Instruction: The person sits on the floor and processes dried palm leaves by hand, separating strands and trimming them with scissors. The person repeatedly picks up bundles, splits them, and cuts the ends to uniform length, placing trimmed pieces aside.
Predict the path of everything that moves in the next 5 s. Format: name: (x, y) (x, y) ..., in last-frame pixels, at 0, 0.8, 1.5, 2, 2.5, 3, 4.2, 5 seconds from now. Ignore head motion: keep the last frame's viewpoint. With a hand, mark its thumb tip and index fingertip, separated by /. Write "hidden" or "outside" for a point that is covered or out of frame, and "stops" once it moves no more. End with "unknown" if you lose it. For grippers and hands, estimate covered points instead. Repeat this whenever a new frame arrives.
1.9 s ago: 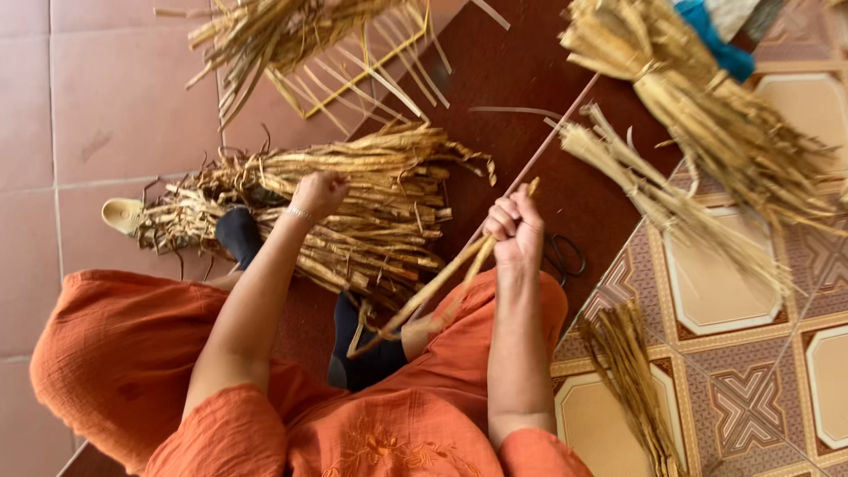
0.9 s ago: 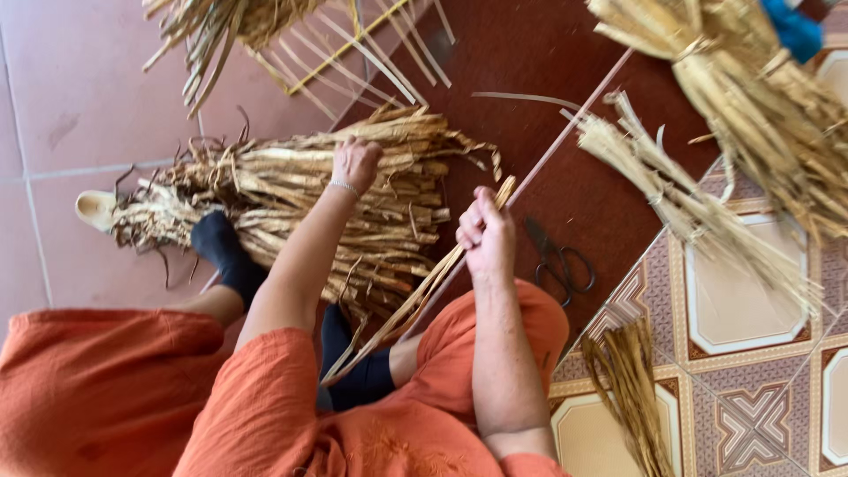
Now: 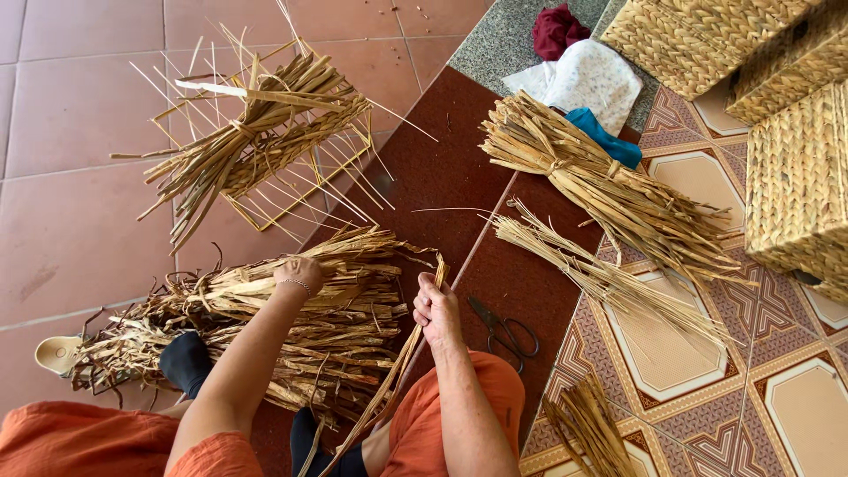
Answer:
handful of dried leaf strands: (400, 364) (408, 326) (394, 349) (412, 335) (413, 336) (422, 334) (407, 339) (412, 333)
left hand: (329, 270)/(322, 270) (412, 297)/(411, 288) (398, 340)/(387, 311) (389, 325)/(390, 306) (409, 302)/(408, 281) (427, 301)/(424, 293) (413, 295)/(414, 294) (409, 296)/(411, 278)
right hand: (425, 277)/(424, 278) (446, 280)/(444, 269) (422, 278)/(403, 293) (469, 273)/(457, 268) (475, 291)/(458, 280) (457, 292)/(454, 295) (431, 291)/(423, 286) (434, 292)/(431, 277)

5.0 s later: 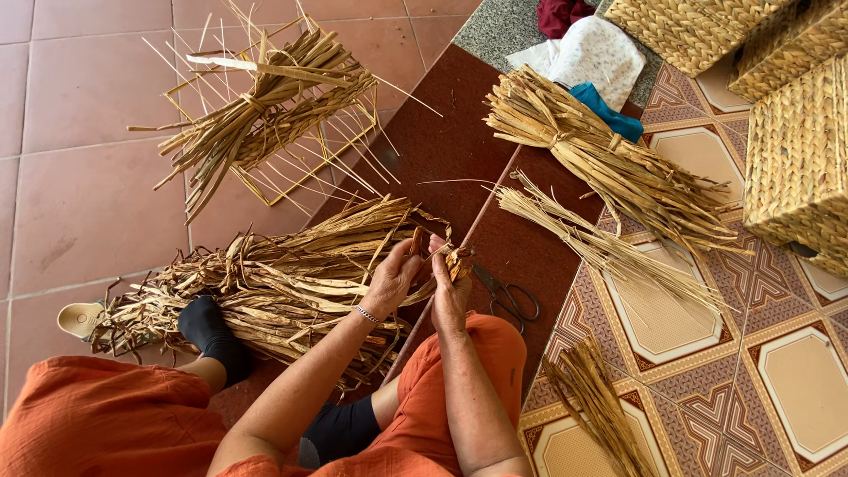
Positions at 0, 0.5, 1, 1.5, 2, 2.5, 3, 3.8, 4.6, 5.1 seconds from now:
handful of dried leaf strands: (417, 294) (414, 293) (412, 300) (411, 285) (496, 305) (471, 302) (439, 298) (411, 270) (391, 322) (377, 332)
left hand: (415, 260)/(416, 244) (422, 259)/(424, 253) (427, 256)/(429, 249) (437, 273)/(438, 255) (315, 298)/(314, 294) (265, 300)/(257, 296) (305, 245)/(300, 230) (318, 311)/(301, 295) (389, 257)/(386, 248) (405, 277)/(406, 281)
right hand: (439, 254)/(436, 240) (434, 257)/(428, 246) (448, 250)/(441, 235) (451, 246)/(438, 243) (691, 292)/(666, 292) unknown

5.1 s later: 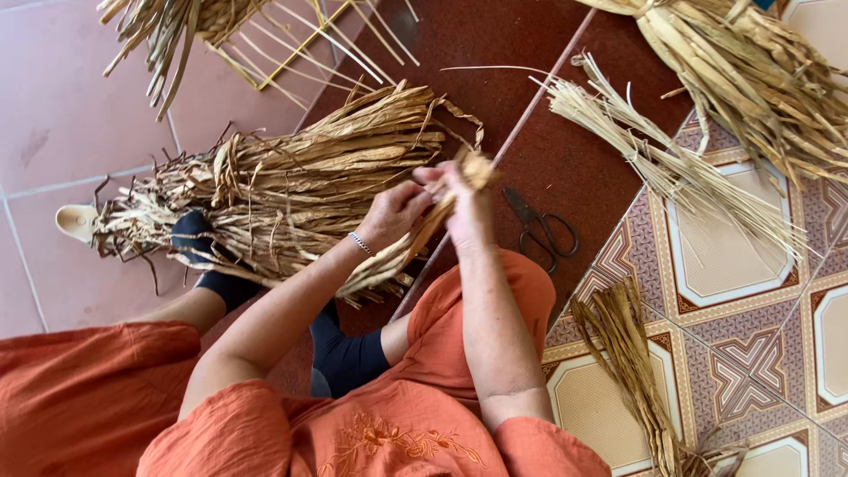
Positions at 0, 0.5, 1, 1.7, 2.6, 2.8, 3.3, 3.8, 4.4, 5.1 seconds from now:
handful of dried leaf strands: (388, 261) (416, 254) (414, 248) (406, 226) (396, 229) (398, 226) (403, 221) (397, 220) (399, 226) (398, 234)
left hand: (422, 197)/(423, 200) (419, 153)/(417, 139) (449, 151)/(457, 143) (393, 231)/(391, 227) (346, 236)/(344, 232) (331, 236)/(330, 236) (301, 239)/(295, 238) (283, 239)/(277, 237) (284, 248)/(273, 246) (346, 165)/(348, 169)
right hand: (457, 164)/(446, 162) (518, 164)/(504, 171) (483, 156)/(471, 156) (516, 139)/(510, 134) (527, 136)/(518, 136) (540, 139)/(535, 138) (550, 141)/(541, 139) (545, 145)/(538, 144) (539, 147)/(530, 148) (524, 156)/(514, 156)

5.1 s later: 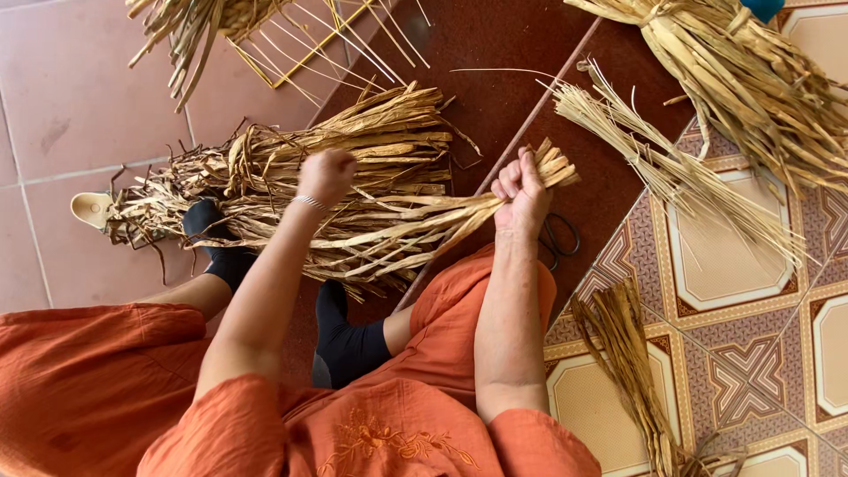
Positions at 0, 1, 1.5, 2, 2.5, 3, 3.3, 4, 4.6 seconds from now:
handful of dried leaf strands: (404, 228) (426, 240) (479, 259) (450, 247) (434, 237) (451, 266) (446, 246) (439, 228) (604, 159)
left hand: (356, 160)/(357, 164) (465, 187)/(459, 183) (311, 232)/(318, 211) (417, 185)/(413, 177) (475, 185)/(470, 187) (346, 204)/(357, 200) (371, 166)/(375, 148) (451, 188)/(455, 175) (426, 194)/(435, 83)
right hand: (529, 154)/(520, 154) (504, 150)/(503, 149) (708, 237)/(685, 247) (538, 173)/(540, 176) (516, 151)/(507, 147) (572, 175)/(554, 183) (547, 184)/(542, 187) (534, 152)/(518, 151) (793, 95)/(760, 81)

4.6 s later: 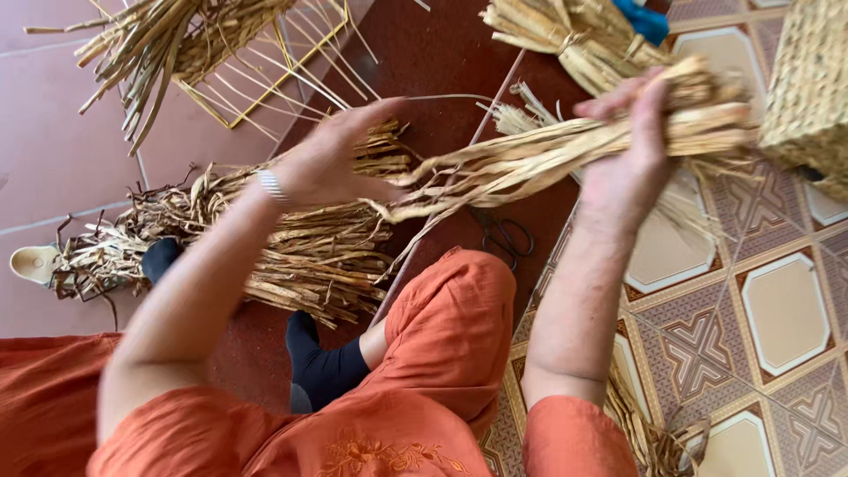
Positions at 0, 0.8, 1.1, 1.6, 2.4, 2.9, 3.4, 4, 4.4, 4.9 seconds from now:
handful of dried leaf strands: (537, 156) (602, 125) (456, 123) (373, 232) (271, 222) (238, 204) (252, 205) (200, 233) (187, 227) (192, 222)
black metal scissors: (496, 229) (496, 229) (496, 229) (496, 229) (496, 229) (496, 229) (496, 229) (491, 227) (488, 223) (377, 188)
left hand: (387, 205)/(385, 106) (363, 169)/(346, 162) (271, 90)/(240, 49) (321, 207)/(391, 201) (240, 36)/(247, 60) outside/(251, 24) (284, 117)/(292, 117) (248, 169)/(247, 182) (248, 163)/(248, 159) (228, 135)/(239, 146)
right hand: (665, 90)/(643, 83) outside (838, 123)/(803, 130) (411, 253)/(405, 246) (288, 394)/(290, 386) (245, 375)/(245, 378) (292, 361)/(261, 350) (502, 236)/(511, 211) (498, 239)/(511, 212) (400, 197)/(366, 175)

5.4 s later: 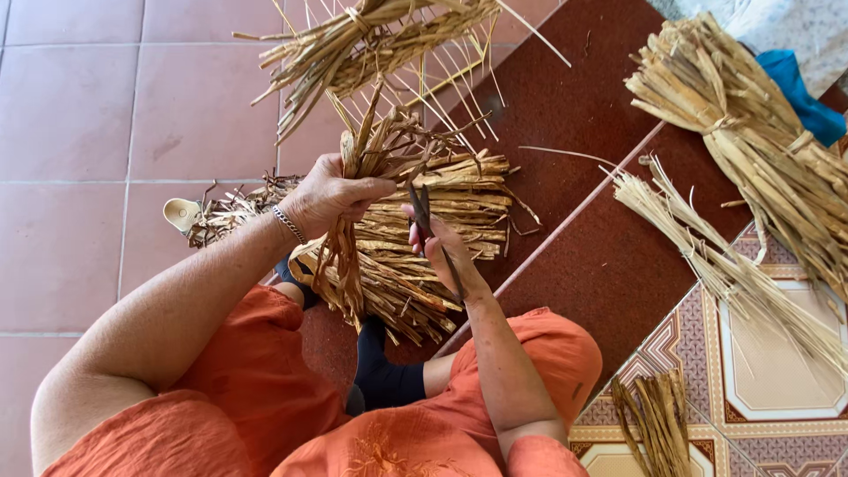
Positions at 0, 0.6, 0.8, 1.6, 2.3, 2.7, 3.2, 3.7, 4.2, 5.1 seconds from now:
handful of dried leaf strands: (341, 232) (345, 235) (351, 233) (373, 228) (361, 248) (365, 250) (350, 244) (346, 252) (338, 229) (341, 236)
black metal scissors: (428, 232) (435, 230) (446, 226) (471, 226) (458, 229) (463, 238) (503, 225) (495, 231) (530, 230) (474, 232)
left hand: (388, 183)/(376, 189) (395, 187)/(392, 202) (405, 182)/(401, 189) (428, 186)/(428, 182) (416, 218)/(428, 187) (414, 208)/(425, 208) (421, 195)/(430, 191) (418, 214)/(423, 195) (401, 185)/(407, 179) (400, 202)/(399, 206)
right hand: (435, 240)/(406, 206) (438, 239)/(412, 210) (440, 240)/(422, 208) (456, 239)/(442, 222) (422, 247)/(447, 209) (428, 241)/(450, 211) (495, 230)/(463, 208) (483, 235)/(456, 217) (524, 235)/(480, 210) (460, 233)/(435, 224)

